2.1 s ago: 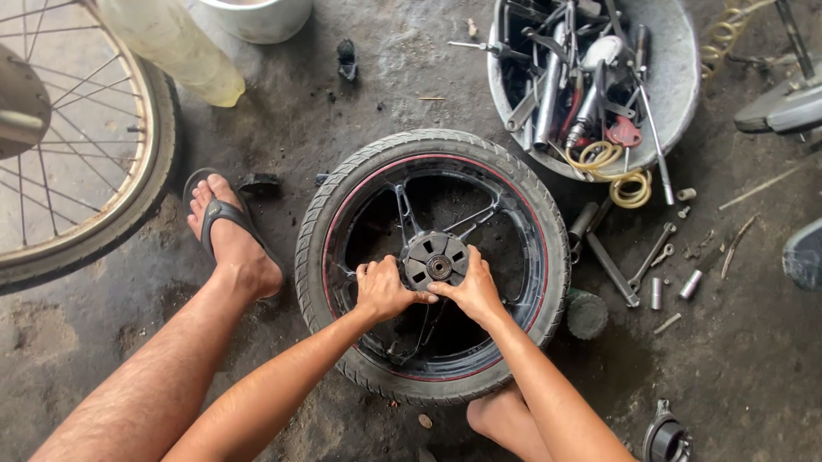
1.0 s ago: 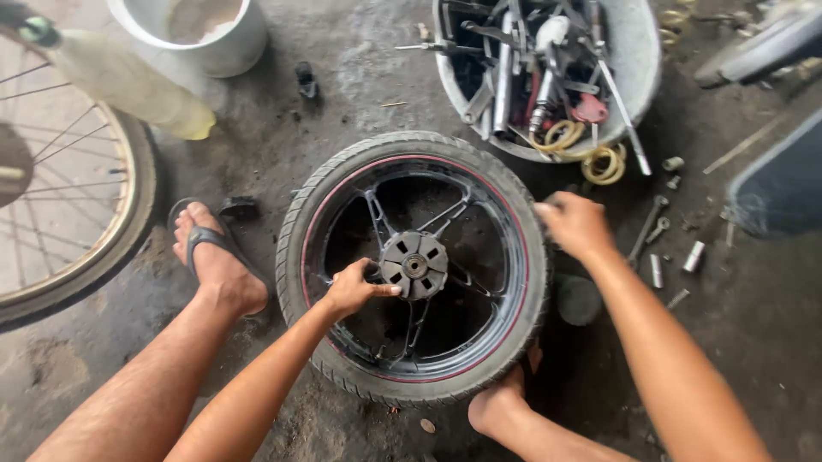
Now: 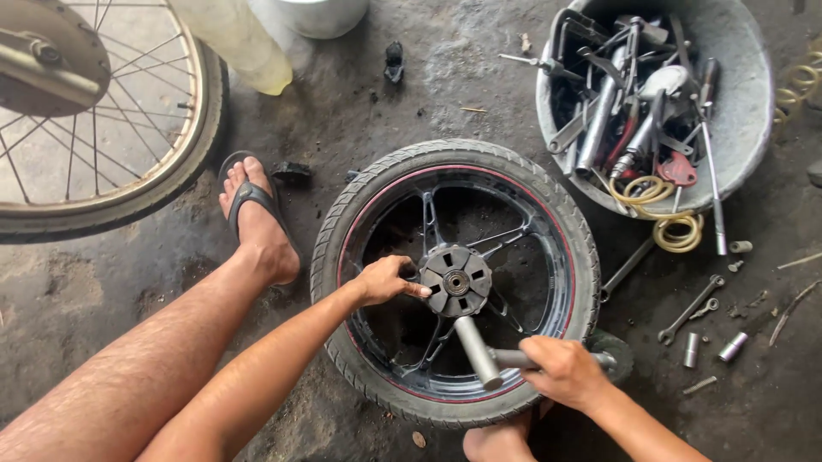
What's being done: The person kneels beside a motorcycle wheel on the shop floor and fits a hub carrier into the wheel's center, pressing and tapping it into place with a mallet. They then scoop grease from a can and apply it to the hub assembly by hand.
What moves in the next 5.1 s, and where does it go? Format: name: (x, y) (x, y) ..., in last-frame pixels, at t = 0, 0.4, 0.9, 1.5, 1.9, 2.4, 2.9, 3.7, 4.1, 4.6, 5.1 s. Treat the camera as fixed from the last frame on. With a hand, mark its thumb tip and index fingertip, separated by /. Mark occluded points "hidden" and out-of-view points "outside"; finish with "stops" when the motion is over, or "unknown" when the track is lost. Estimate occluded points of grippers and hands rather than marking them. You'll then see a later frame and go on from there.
motorcycle wheel with red rim stripe: (455, 282) (455, 282) (455, 282) (455, 282) (455, 282) (455, 282) (455, 282) (453, 283) (438, 272) (467, 281) (477, 278)
metal mallet: (516, 359) (484, 349) (483, 353) (485, 344) (491, 350) (490, 340) (498, 323) (569, 366) (617, 303) (571, 335) (562, 334)
left hand: (428, 295)/(413, 270) (428, 296)/(411, 272) (428, 296)/(412, 270) (427, 293)/(410, 271) (427, 293)/(412, 270) (427, 294)/(412, 269) (428, 291)/(413, 269) (440, 301)/(404, 292) (444, 292)/(447, 314) (472, 306)/(485, 320) (501, 303)/(475, 230)
right hand: (527, 367)/(528, 348) (491, 357)/(494, 340) (495, 352)/(493, 333) (501, 345)/(496, 327) (498, 337)/(499, 328) (507, 335)/(502, 325) (506, 334)/(512, 322) (548, 367)/(555, 370) (592, 299)/(596, 287) (550, 336)/(556, 351) (545, 347)/(555, 327)

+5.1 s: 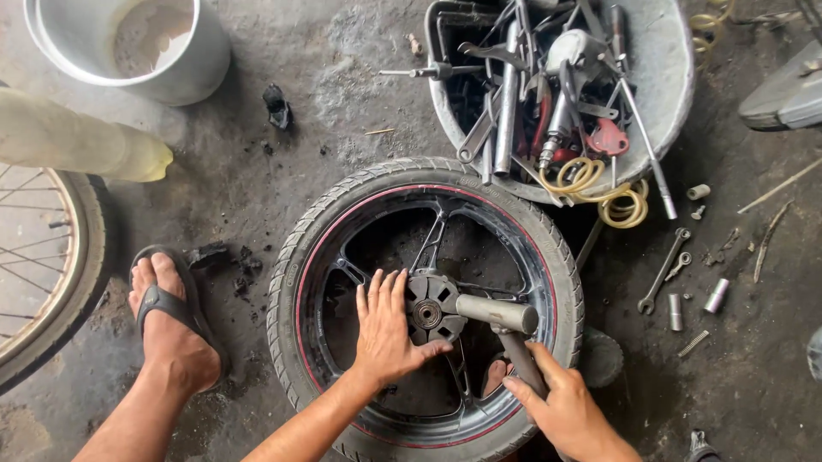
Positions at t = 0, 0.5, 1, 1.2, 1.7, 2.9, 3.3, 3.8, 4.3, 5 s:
metal mallet: (521, 358) (521, 360) (497, 345) (533, 355) (497, 341) (635, 305) stops
green grease can: (596, 355) (596, 355) (596, 355) (596, 355) (596, 355) (596, 355) (591, 355) (596, 399) (565, 402) (489, 358)
round grease can lid: (600, 359) (600, 359) (600, 359) (600, 359) (600, 359) (600, 359) (595, 359) (644, 409) (607, 423) (607, 334)
left hand: (449, 344)/(401, 274) (444, 358)/(396, 277) (446, 353)/(399, 273) (444, 357)/(398, 277) (445, 352)/(397, 270) (432, 307)/(405, 257) (505, 315)/(501, 296) (589, 445)/(575, 339) (550, 360)/(568, 351) (466, 299)/(535, 319)
right hand: (505, 381)/(514, 351) (511, 368)/(521, 349) (496, 364)/(512, 351) (517, 357)/(525, 344) (489, 358)/(510, 339) (591, 347)/(620, 316) (582, 388)/(611, 333) (622, 421)/(631, 365) outside/(622, 400) (640, 349)/(643, 346)

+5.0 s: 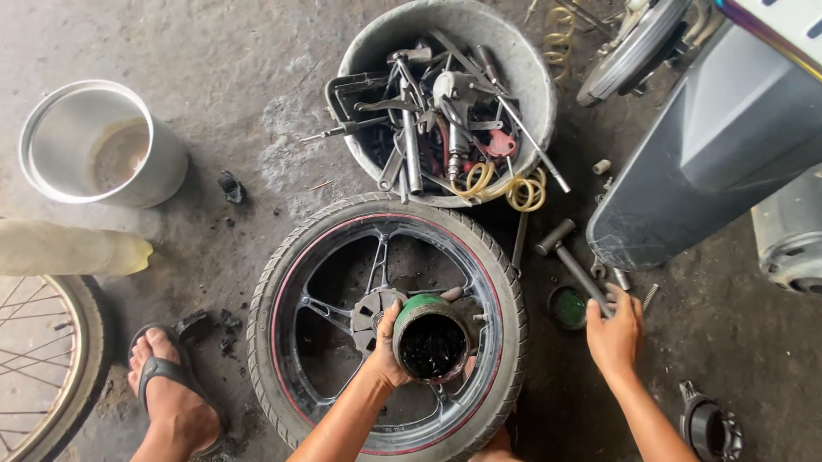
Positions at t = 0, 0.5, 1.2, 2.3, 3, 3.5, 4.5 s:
green grease can: (430, 338) (431, 318) (303, 276) (301, 285) stops
left hand: (395, 290)/(463, 295) (384, 297)/(431, 272) (258, 273)/(315, 237) (248, 285)/(298, 252) (252, 284)/(304, 251) stops
right hand: (588, 308)/(594, 306) (468, 398)/(439, 330) (426, 363)/(409, 328) (410, 355)/(397, 335) (419, 338)/(398, 331) (444, 352)/(406, 329) (411, 304)/(397, 289)

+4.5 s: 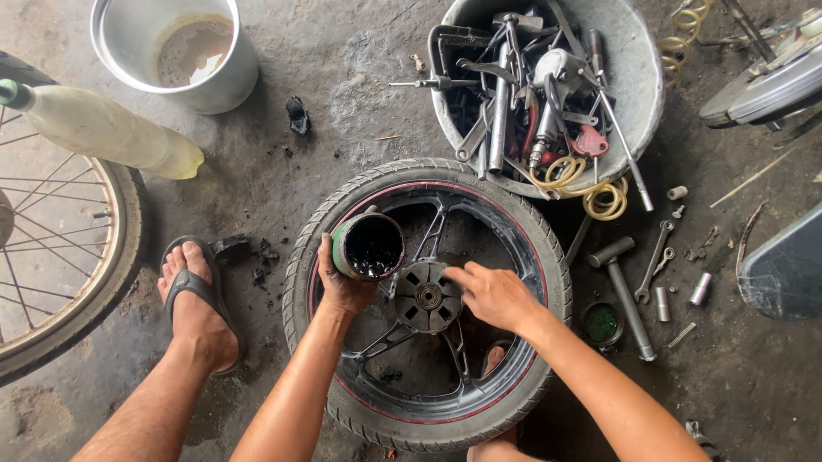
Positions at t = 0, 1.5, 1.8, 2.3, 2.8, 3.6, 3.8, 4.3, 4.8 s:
green grease can: (367, 246) (388, 261) (373, 255) (355, 248) (358, 250) (378, 261) (380, 263) (344, 249) (351, 252)
left hand: (321, 233)/(373, 214) (341, 243)/(389, 221) (332, 239)/(378, 221) (305, 236)/(350, 218) (312, 237)/(361, 217) (331, 244)/(376, 222) (337, 244)/(379, 224) (297, 239)/(342, 217) (305, 241)/(341, 226)
right hand: (463, 290)/(451, 271) (415, 333)/(400, 285) (429, 323)/(415, 300) (417, 351)/(416, 311) (438, 337)/(411, 313) (402, 328)/(389, 286) (407, 325)/(393, 290) (416, 312)/(413, 278) (421, 300)/(414, 281)

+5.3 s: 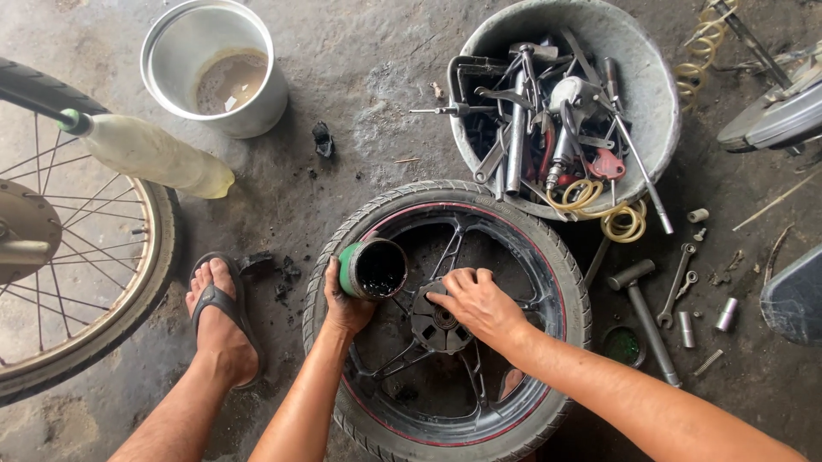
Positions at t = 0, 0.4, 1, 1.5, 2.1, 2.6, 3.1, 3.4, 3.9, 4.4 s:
green grease can: (374, 268) (375, 269) (387, 275) (374, 269) (364, 271) (364, 276) (385, 274) (483, 308) (648, 388) (775, 435)
left hand: (331, 255)/(373, 236) (332, 255)/(374, 237) (347, 259)/(387, 241) (333, 258)/(373, 240) (319, 263)/(353, 251) (324, 266)/(360, 256) (347, 266)/(391, 264) (430, 279)/(466, 269) (605, 346)/(616, 344) (499, 338)/(501, 316)
right hand: (452, 308)/(434, 293) (424, 325)/(417, 313) (421, 319)/(405, 285) (454, 311)/(439, 294) (430, 299)/(428, 305) (447, 316)/(441, 306) (428, 323)/(418, 310) (497, 349)/(574, 269) (631, 412)/(727, 379) (746, 425)/outside

